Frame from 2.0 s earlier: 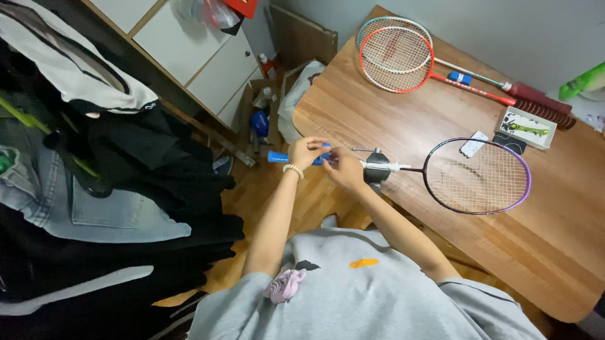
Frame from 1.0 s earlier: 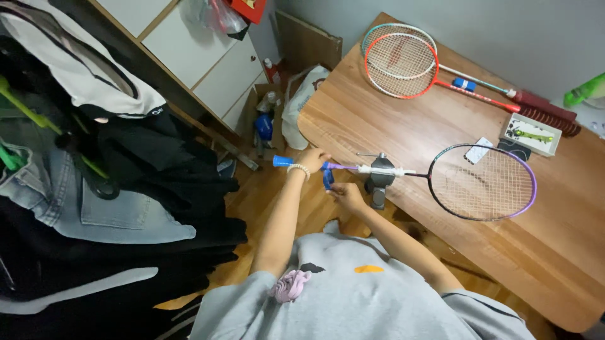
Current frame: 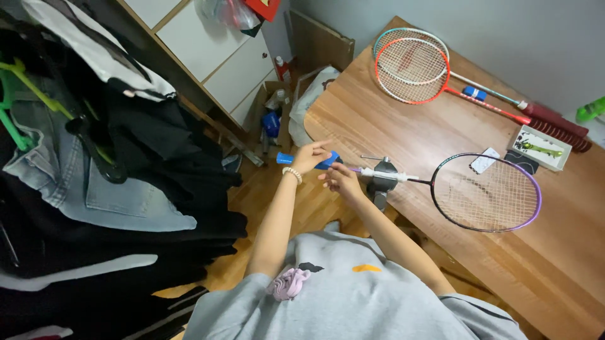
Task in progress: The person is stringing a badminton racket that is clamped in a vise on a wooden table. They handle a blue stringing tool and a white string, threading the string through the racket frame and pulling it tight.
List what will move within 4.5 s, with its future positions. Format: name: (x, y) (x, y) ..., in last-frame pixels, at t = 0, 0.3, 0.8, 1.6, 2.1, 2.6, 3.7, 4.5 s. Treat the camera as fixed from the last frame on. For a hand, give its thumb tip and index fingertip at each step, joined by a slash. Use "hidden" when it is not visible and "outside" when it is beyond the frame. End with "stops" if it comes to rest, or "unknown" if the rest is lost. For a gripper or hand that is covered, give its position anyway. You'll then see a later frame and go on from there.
blue grip tape: (328, 161) (335, 172) (341, 196) (323, 161) (335, 187) (337, 201) (327, 181) (315, 157)
left hand: (330, 155)/(331, 142) (332, 158)/(337, 146) (330, 152)/(324, 159) (327, 152)/(325, 142) (326, 157)/(327, 148) (326, 160)/(325, 161) (320, 155)/(318, 150) (323, 145)/(319, 135)
right hand: (331, 169)/(328, 165) (325, 186)/(323, 189) (349, 226)/(353, 228) (318, 169)/(316, 168) (331, 212)/(331, 207) (347, 229)/(349, 230) (324, 203)/(325, 201) (325, 194)/(332, 174)

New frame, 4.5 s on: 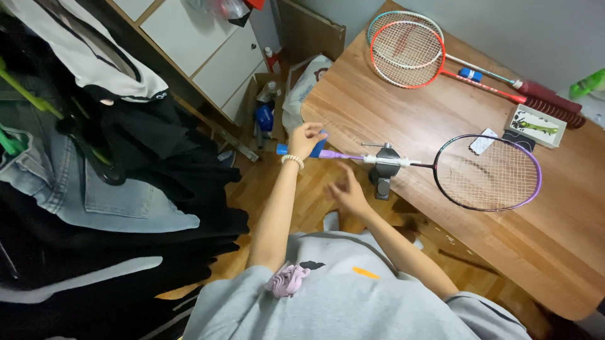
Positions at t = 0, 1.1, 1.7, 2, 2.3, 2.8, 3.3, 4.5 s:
blue grip tape: (318, 148) (357, 203) (309, 149) (312, 141) (310, 141) (307, 179) (317, 196) (300, 155)
left hand: (325, 135)/(321, 126) (322, 145)/(314, 140) (319, 134)/(317, 130) (316, 132)/(316, 126) (312, 133)/(314, 123) (263, 179)/(276, 178) (296, 206)/(294, 207) (305, 127)/(314, 141)
right hand: (330, 184)/(335, 164) (361, 218)/(362, 218) (312, 169)/(318, 150) (311, 142)/(311, 147) (308, 156)/(307, 156) (323, 180)/(325, 180) (327, 177)/(324, 178) (322, 157)/(324, 158)

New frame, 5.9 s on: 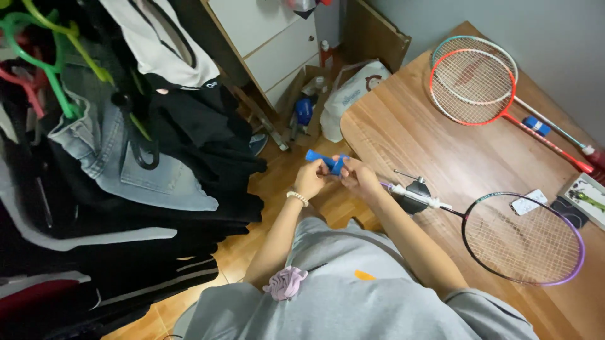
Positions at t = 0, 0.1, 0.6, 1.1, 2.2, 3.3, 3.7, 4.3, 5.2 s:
blue grip tape: (335, 166) (335, 169) (315, 292) (338, 227) (329, 182) (324, 165) (333, 154) (374, 169) (330, 224)
left hand: (335, 178)/(323, 173) (336, 181)/(326, 174) (330, 181)/(332, 177) (329, 184)/(332, 180) (325, 184)/(333, 180) (330, 181)/(331, 182) (319, 172)/(324, 170) (319, 167)/(321, 167) (318, 163)/(322, 164)
right hand: (346, 159)/(334, 161) (344, 163)/(334, 165) (342, 303)/(344, 303) (342, 250)/(345, 248) (333, 160)/(331, 175) (335, 152)/(332, 151) (345, 136)/(343, 131) (416, 150)/(414, 142) (335, 250)/(331, 252)

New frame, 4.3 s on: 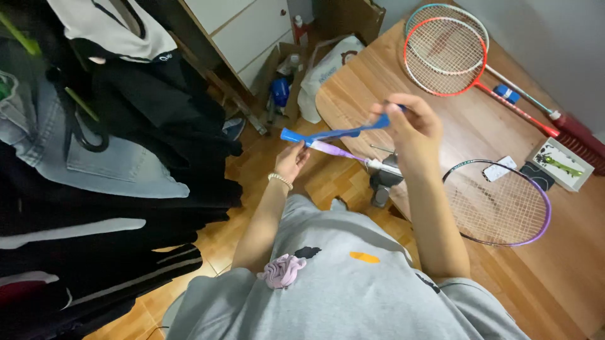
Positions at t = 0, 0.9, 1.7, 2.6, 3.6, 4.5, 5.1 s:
blue grip tape: (350, 131) (312, 198) (303, 142) (321, 116) (381, 231) (304, 148) (296, 134)
left hand: (301, 143)/(302, 143) (299, 139)/(303, 139) (302, 140)/(304, 144) (305, 141)/(303, 144) (295, 140)/(292, 134) stops
right hand: (392, 108)/(389, 101) (318, 223)/(314, 226) (320, 124)/(323, 125) (340, 87)/(333, 89) (423, 296)/(418, 290) (317, 148)/(317, 144) (301, 122)/(306, 150)

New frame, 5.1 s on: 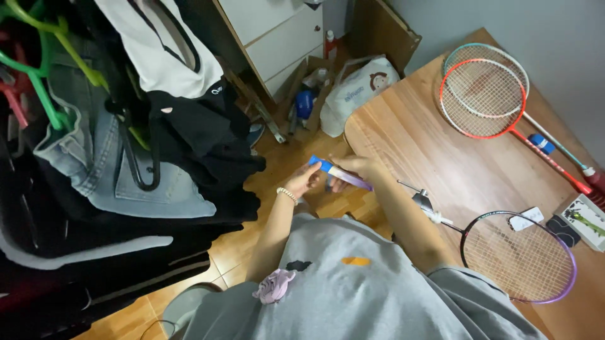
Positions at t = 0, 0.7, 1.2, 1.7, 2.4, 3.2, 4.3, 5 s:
blue grip tape: (324, 166) (342, 155) (383, 191) (461, 322) (346, 263) (320, 174) (373, 248) (360, 293)
left hand: (320, 164)/(323, 163) (322, 166)/(325, 165) (315, 164)/(319, 160) (308, 169)/(312, 165) (309, 166)/(314, 161) (316, 169)/(308, 158) (305, 167)/(305, 158) (304, 164)/(303, 159)
right hand: (331, 155)/(333, 182) (362, 137)/(352, 137) (394, 192)/(386, 190) outside (357, 299)/(354, 289) (324, 156)/(332, 155) (414, 249)/(397, 255) (368, 300)/(354, 288)

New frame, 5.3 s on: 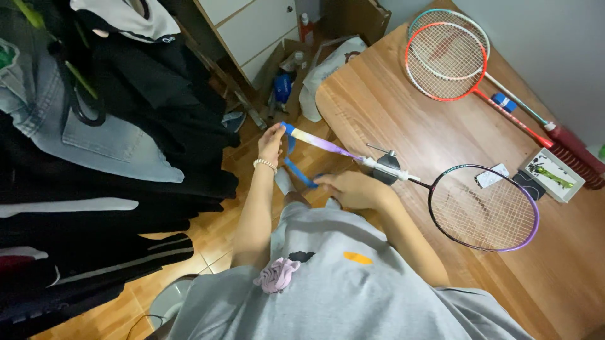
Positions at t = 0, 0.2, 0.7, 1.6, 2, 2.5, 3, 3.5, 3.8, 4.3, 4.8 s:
blue grip tape: (297, 172) (289, 128) (306, 141) (300, 122) (321, 284) (295, 164) (316, 164) (285, 103) (283, 96) (294, 184) (294, 122)
right hand: (327, 191)/(319, 187) (323, 164)/(315, 160) (296, 118)/(299, 133) (314, 122)/(299, 115) outside/(337, 338) (319, 202)/(312, 193) (303, 118)/(303, 123) (291, 89)/(282, 88) (289, 104)/(277, 100) (303, 250)/(297, 246) (306, 137)/(318, 133)

